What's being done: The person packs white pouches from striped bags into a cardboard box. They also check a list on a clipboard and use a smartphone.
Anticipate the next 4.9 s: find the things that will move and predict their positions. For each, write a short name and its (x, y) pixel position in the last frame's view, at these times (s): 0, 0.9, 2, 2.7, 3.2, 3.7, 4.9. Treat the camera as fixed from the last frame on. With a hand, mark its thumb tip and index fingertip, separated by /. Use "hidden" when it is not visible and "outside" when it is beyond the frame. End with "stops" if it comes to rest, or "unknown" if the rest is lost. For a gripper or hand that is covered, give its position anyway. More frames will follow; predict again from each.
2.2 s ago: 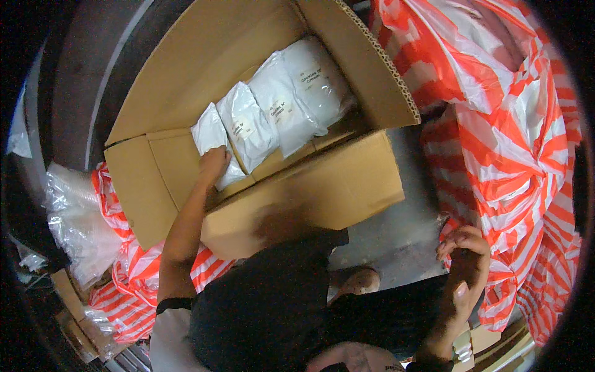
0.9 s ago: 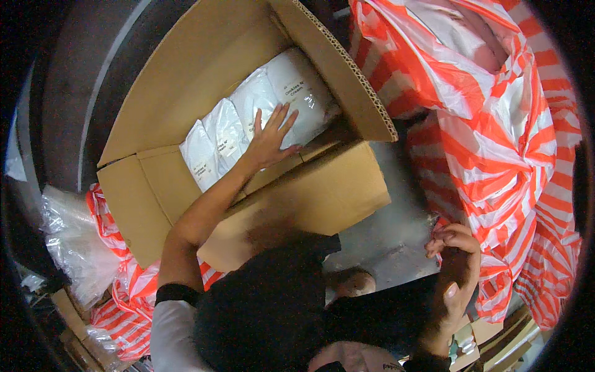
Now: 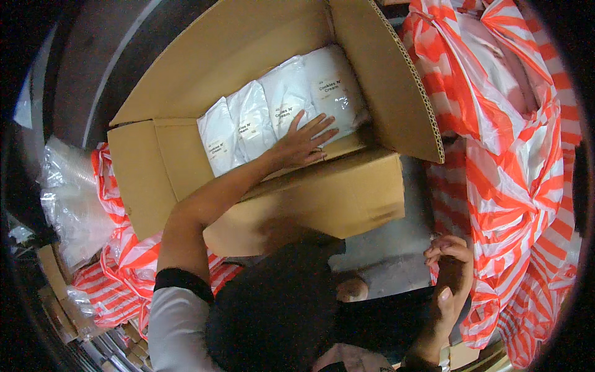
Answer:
white Cookies N' Cream pouch: hidden hidden (498, 70) (489, 50) (531, 82) hidden (278, 107)
red and white striped bag: (493, 149) (493, 149) (519, 154) (535, 165) (500, 150) stops
left hand: (322, 151)/(335, 130) (260, 124)/(244, 106) (217, 102)/(225, 87) (485, 92)/(496, 88) (515, 57)/(517, 45) unknown
right hand: (445, 289)/(444, 246) (498, 289)/(508, 256) (502, 132)/(515, 117) (485, 144)/(505, 129) (516, 172)/(543, 165) (563, 223)/(558, 196) (405, 240)/(421, 197)

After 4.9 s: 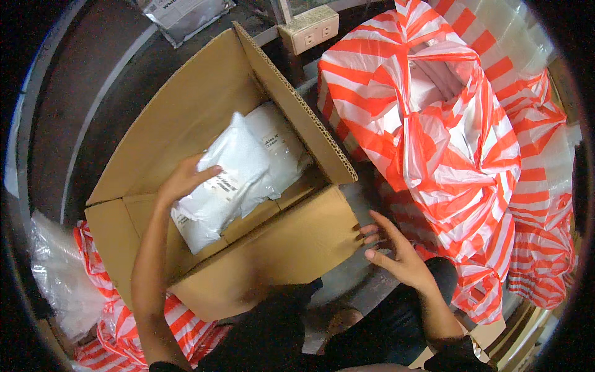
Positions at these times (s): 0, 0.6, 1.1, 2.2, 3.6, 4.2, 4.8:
white Cookies N' Cream pouch: (228, 172) (286, 194) (282, 199) hidden (271, 197) stops
white Cookies N' Cream pouch: hidden hidden hidden hidden (155, 178) (210, 225) (219, 225)
red and white striped bag: (428, 135) (428, 135) (428, 135) (452, 134) (437, 137) stops
left hand: (221, 171)/(219, 164) (293, 186)/(299, 158) (291, 190)/(298, 167) (419, 90)/(428, 94) (112, 205)/(136, 166) (184, 222)/(186, 217) (208, 227)/(210, 209)
right hand: (365, 258)/(370, 215) (363, 264)/(370, 222) (367, 269)/(369, 234) (392, 210)/(414, 174) (136, 181)/(178, 99) (235, 209)/(235, 192) (257, 193)/(237, 186)

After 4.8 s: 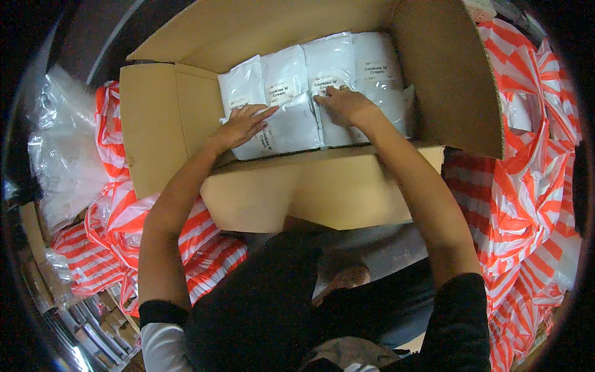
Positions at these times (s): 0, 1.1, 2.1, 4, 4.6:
white Cookies N' Cream pouch: (274, 128) (288, 133) stops
white Cookies N' Cream pouch: hidden hidden (521, 113) hidden (363, 22)
left hand: (264, 125)/(274, 108) outside (509, 95)/(496, 82) unknown
right hand: (336, 112)/(315, 96) (544, 196)/(553, 188) (482, 109)/(485, 106) unknown

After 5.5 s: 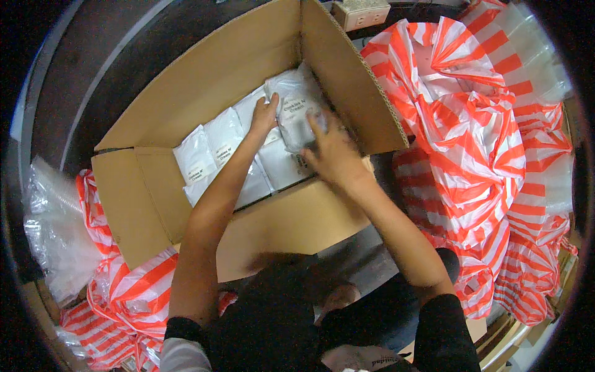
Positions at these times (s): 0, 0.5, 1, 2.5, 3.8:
white Cookies N' Cream pouch: hidden hidden hidden (454, 82) (245, 147)
red and white striped bag: (451, 139) (451, 139) (451, 139) (462, 143) (442, 125)
left hand: (277, 92)/(273, 98) (305, 113)/(301, 92) (299, 81)/(295, 64) (334, 116)/(328, 95) (209, 131)/(237, 129)
right hand: (303, 152)/(312, 112) (286, 174)/(294, 144) (292, 186)/(305, 165) (481, 75)/(483, 70) (255, 183)/(273, 127)

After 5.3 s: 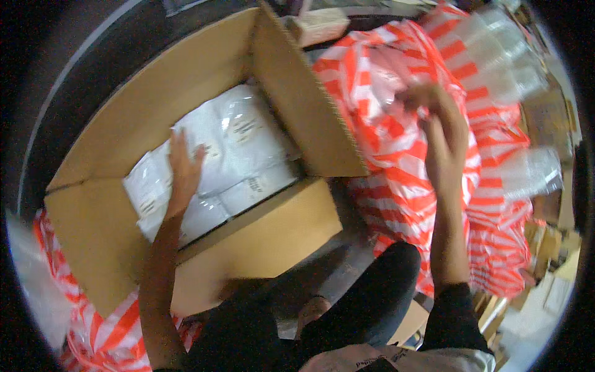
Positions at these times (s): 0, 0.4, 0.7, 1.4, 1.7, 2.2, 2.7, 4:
white Cookies N' Cream pouch: (389, 76) (389, 76) (405, 83) (429, 76) (446, 116) (178, 145) (155, 192) (137, 235)
left hand: (202, 148)/(183, 129) (228, 150)/(218, 127) unknown
right hand: (423, 113)/(405, 101) (386, 110)/(395, 107) (418, 93)/(427, 92) (460, 72)/(452, 71) (524, 120)/(522, 132) unknown

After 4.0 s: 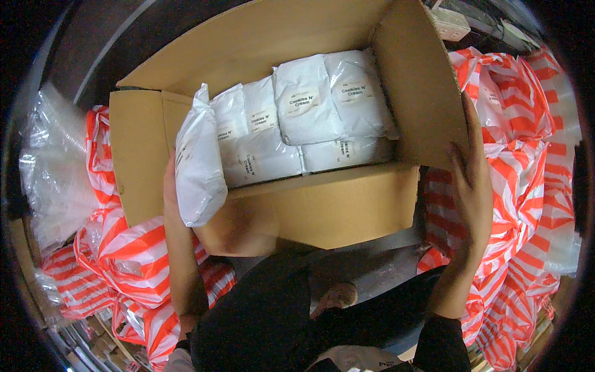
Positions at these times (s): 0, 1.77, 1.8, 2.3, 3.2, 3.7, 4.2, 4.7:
white Cookies N' Cream pouch: (199, 158) (255, 111) (252, 110) (262, 112) stops
white Cookies N' Cream pouch: hidden hidden hidden (491, 101) (492, 94) (548, 138) (399, 297) (245, 140)
red and white striped bag: (497, 158) (497, 158) (497, 158) (491, 166) (505, 182) (505, 182) (505, 182) (487, 174)
left hand: (173, 150)/(195, 141) (241, 101)/(228, 102) (236, 101)/(219, 101) unknown
right hand: (453, 150)/(467, 100) (450, 146)/(465, 100) (447, 144)/(463, 98) (505, 109)/(505, 106) (498, 109)/(507, 121) unknown

